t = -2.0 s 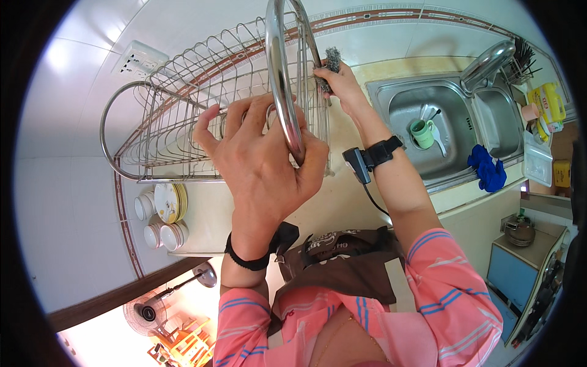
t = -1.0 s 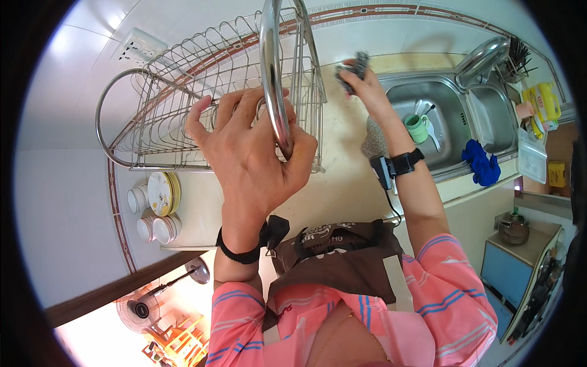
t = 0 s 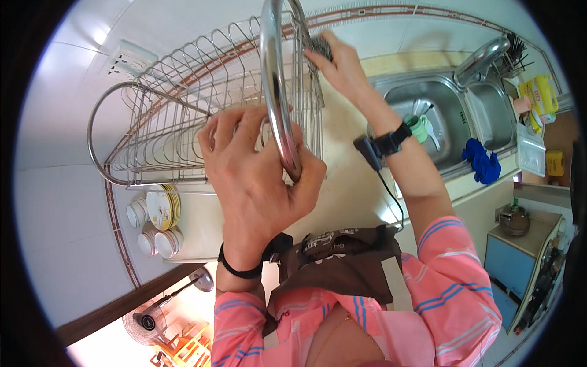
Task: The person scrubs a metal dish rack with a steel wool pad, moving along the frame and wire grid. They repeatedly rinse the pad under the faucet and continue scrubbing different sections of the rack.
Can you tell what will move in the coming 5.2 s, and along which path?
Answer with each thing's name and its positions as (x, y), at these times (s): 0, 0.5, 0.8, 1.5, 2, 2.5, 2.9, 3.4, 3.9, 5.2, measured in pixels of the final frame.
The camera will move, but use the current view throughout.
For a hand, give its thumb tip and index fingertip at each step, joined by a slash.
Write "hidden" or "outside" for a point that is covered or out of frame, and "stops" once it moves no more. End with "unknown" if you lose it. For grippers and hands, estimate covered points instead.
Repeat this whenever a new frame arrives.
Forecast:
metal wire dish rack: (222, 106) (220, 99) (220, 99) (267, 92) (258, 89) (253, 89) (252, 88) (243, 87) (229, 95) (242, 88)
steel wool pad: (319, 49) (319, 53) (319, 49) (335, 78) (318, 84) (313, 78) (312, 77) (309, 86) (317, 77) (314, 77)
left hand: (295, 153)/(291, 140) (291, 154)/(289, 145) (290, 153)/(288, 145) (278, 150)/(275, 149) (277, 166)/(272, 162) (283, 167)/(272, 167) (280, 163)/(270, 162) (271, 146)/(262, 149) (270, 149)/(265, 148) (275, 163)/(259, 166)
right hand: (306, 55)/(318, 49) (305, 58)/(315, 50) (305, 54)/(316, 45) (323, 82)/(324, 72) (310, 87)/(314, 79) (310, 83)/(311, 72) (311, 85)/(309, 73) (306, 88)/(309, 79) (312, 79)/(316, 69) (304, 80)/(309, 72)

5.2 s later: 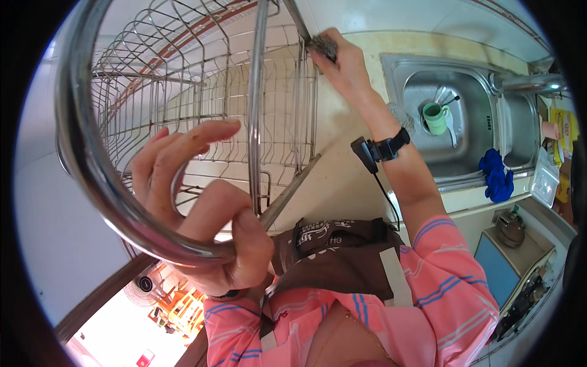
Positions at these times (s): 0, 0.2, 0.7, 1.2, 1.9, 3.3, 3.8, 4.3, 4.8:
metal wire dish rack: (200, 96) (199, 98) (202, 97) (198, 98) (161, 172) (225, 109) (232, 106) stops
steel wool pad: (324, 48) (324, 57) (318, 52) (327, 64) (340, 57) (370, 47) (385, 28) (368, 14) (383, 35)
left hand: (247, 217)/(229, 213) (245, 213)/(226, 210) (245, 212)/(226, 211) (239, 214)/(225, 209) (243, 227)/(217, 217) (279, 185)/(264, 180) (278, 190)/(263, 176) stops
right hand: (311, 50)/(319, 41) (311, 55)/(318, 45) (312, 64)/(318, 52) (318, 63)/(321, 53) (316, 70)/(322, 50) (350, 33)/(353, 30) (367, 14)/outside (351, 13)/outside (360, 32)/(357, 21)

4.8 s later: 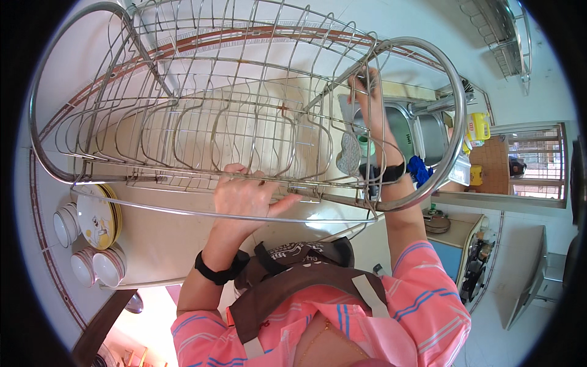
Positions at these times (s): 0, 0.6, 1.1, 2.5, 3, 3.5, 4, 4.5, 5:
metal wire dish rack: (240, 117) (229, 157) (317, 250) (251, 160) (224, 164) (240, 170) (241, 175) (253, 167) (259, 178)
steel wool pad: (365, 81) (340, 144) (357, 165) (341, 49) (356, 123) (356, 137) (345, 147) (352, 148) (356, 133)
left hand: (292, 198)/(271, 187) (208, 231)/(187, 215) (350, 327)/(295, 355) (258, 258)/(199, 277) (152, 269)/(105, 260) (105, 297)/(120, 285) (97, 289)/(113, 281) (95, 287)/(111, 282) (104, 295)/(118, 285)
right hand: (352, 77)/(347, 69) (338, 134)/(318, 139) (353, 171)/(331, 166) (338, 55)/(335, 38) (332, 125)/(327, 114) (321, 131)/(328, 130) (318, 139)/(324, 136) (327, 143)/(330, 142) (332, 132)/(335, 128)

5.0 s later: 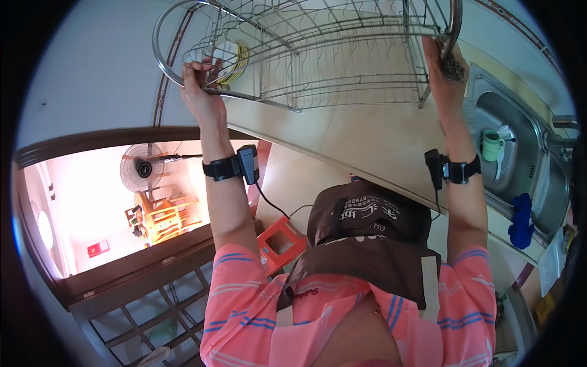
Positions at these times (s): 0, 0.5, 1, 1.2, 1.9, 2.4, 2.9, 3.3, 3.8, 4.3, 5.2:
metal wire dish rack: (326, 41) (320, 55) (303, 59) (302, 58) (312, 49) (338, 21) (342, 27) (274, 36) (304, 27) (312, 28) (312, 26)
steel wool pad: (451, 67) (372, 129) (275, 118) (270, 110) (287, 83) (301, 40) (283, 57) (286, 48) (303, 30) (306, 34) (299, 46)
left hand: (184, 67)/(197, 67) (230, 104)/(243, 91) (249, 102)/(251, 93) (226, 101)/(222, 84) (225, 99)/(227, 79) (274, 52)/(278, 43) (285, 58)/(283, 51) (291, 44)/(283, 37) (306, 31)/(304, 25) (305, 36)/(307, 28) (302, 41)/(296, 36)
right hand: (421, 49)/(430, 53) (362, 127)/(359, 117) (266, 118)/(271, 115) (256, 109)/(261, 102) (275, 80)/(283, 76) (285, 41)/(298, 37) (275, 67)/(292, 52) (267, 112)/(286, 96) (293, 106)/(306, 96) (303, 97)/(313, 90) (304, 94)/(314, 90)

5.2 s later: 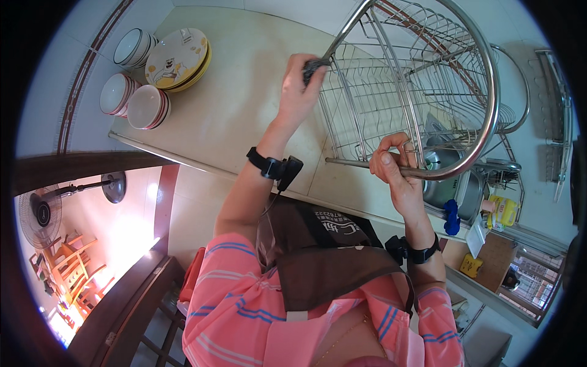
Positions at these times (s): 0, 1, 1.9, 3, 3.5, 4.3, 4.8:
metal wire dish rack: (415, 92) (424, 97) (421, 94) (441, 103) (438, 102) (415, 81) (481, 133)
steel wool pad: (313, 70) (332, 49) (325, 63) (355, 30) (350, 49) (291, 34) (441, 186)
left hand: (322, 68)/(312, 57) (329, 51)/(335, 39) (322, 65)/(324, 58) (354, 39)/(356, 12) (346, 44)/(347, 38) (300, 37)/(300, 23) (459, 210)/(453, 175)
right hand: (381, 155)/(382, 150) (367, 150)/(368, 143) (364, 149)/(362, 149) (369, 150)/(367, 154) (360, 152)/(358, 157) (335, 142)/(337, 115) (430, 192)/(414, 169)

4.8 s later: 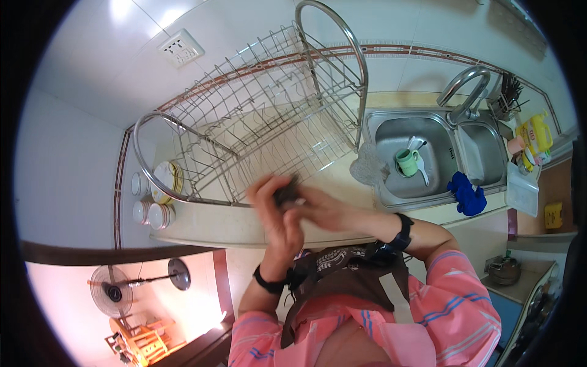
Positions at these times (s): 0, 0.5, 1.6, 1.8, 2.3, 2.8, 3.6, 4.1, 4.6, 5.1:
metal wire dish rack: (261, 124) (257, 131) (235, 154) (222, 171) (204, 153) (224, 151) (234, 140) (247, 151) stops
steel wool pad: (287, 194) (361, 81) (308, 173) (288, 130) (272, 116) (260, 104) (289, 97) (395, 107) (439, 161) (404, 122)
left hand: (295, 209)/(281, 177) (327, 115)/(323, 109) (241, 176)/(236, 186) (223, 212)/(220, 212) (227, 204)/(222, 213) (252, 186)/(240, 209) (239, 184)/(236, 203) (258, 264)/(233, 241) (446, 162)/(439, 148) (400, 111)/(402, 110)
right hand: (282, 204)/(273, 191) (367, 78)/(358, 58) (306, 180)/(300, 160) (281, 155)/(270, 126) (203, 221)/(208, 210) (236, 86)/(256, 97) (264, 75)/(275, 89) (414, 87)/(387, 85) (449, 140)/(429, 141) (467, 109)/(463, 104)

